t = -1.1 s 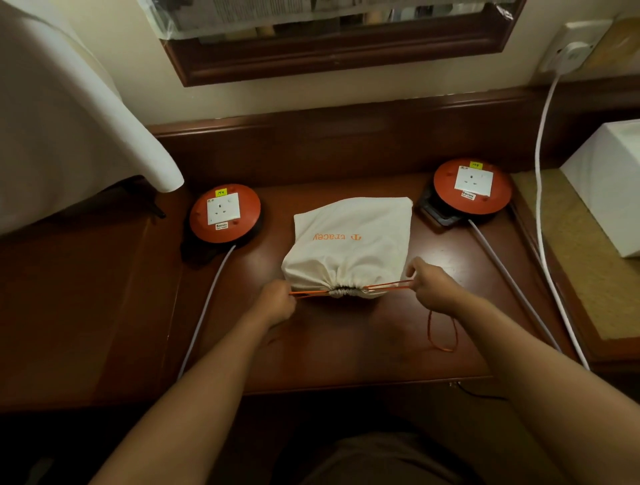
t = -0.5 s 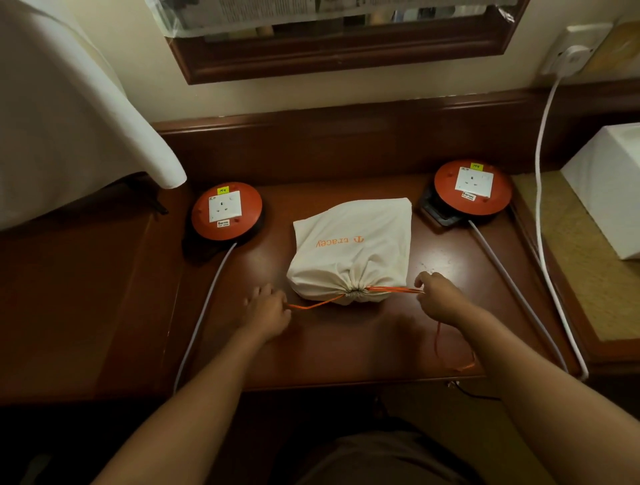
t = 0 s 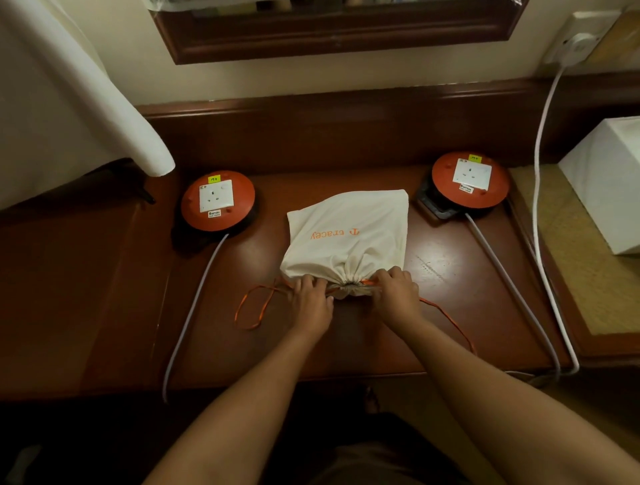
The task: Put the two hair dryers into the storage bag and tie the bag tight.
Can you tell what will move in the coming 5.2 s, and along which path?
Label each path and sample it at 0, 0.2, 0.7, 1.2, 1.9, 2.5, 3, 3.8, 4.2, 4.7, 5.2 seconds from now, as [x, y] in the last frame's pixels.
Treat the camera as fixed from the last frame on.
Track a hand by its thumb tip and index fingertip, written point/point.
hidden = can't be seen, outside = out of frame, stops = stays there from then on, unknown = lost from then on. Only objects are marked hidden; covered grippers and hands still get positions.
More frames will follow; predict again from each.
cream drawstring bag with orange cords: [347, 242] [347, 242] [347, 242] [348, 245] [348, 245] [351, 247] [358, 250] [350, 242] [350, 243] [338, 218] [331, 199]
left hand: [330, 296]/[324, 283] [325, 290]/[325, 289] [328, 293]/[324, 295] [315, 289]/[313, 289] [320, 292]/[337, 300] [307, 279]/[311, 274] [326, 174]/[339, 180] [317, 222]/[314, 216] [300, 238]/[291, 255] [299, 229]/[289, 232] [292, 207]/[283, 210]
right hand: [378, 287]/[379, 278] [381, 283]/[381, 279] [383, 285]/[386, 288] [398, 287]/[395, 281] [392, 278]/[375, 291] [413, 261]/[405, 261] [381, 174]/[367, 180] [393, 226]/[385, 218] [386, 240]/[397, 238] [376, 208]/[376, 206] [368, 189]/[368, 188]

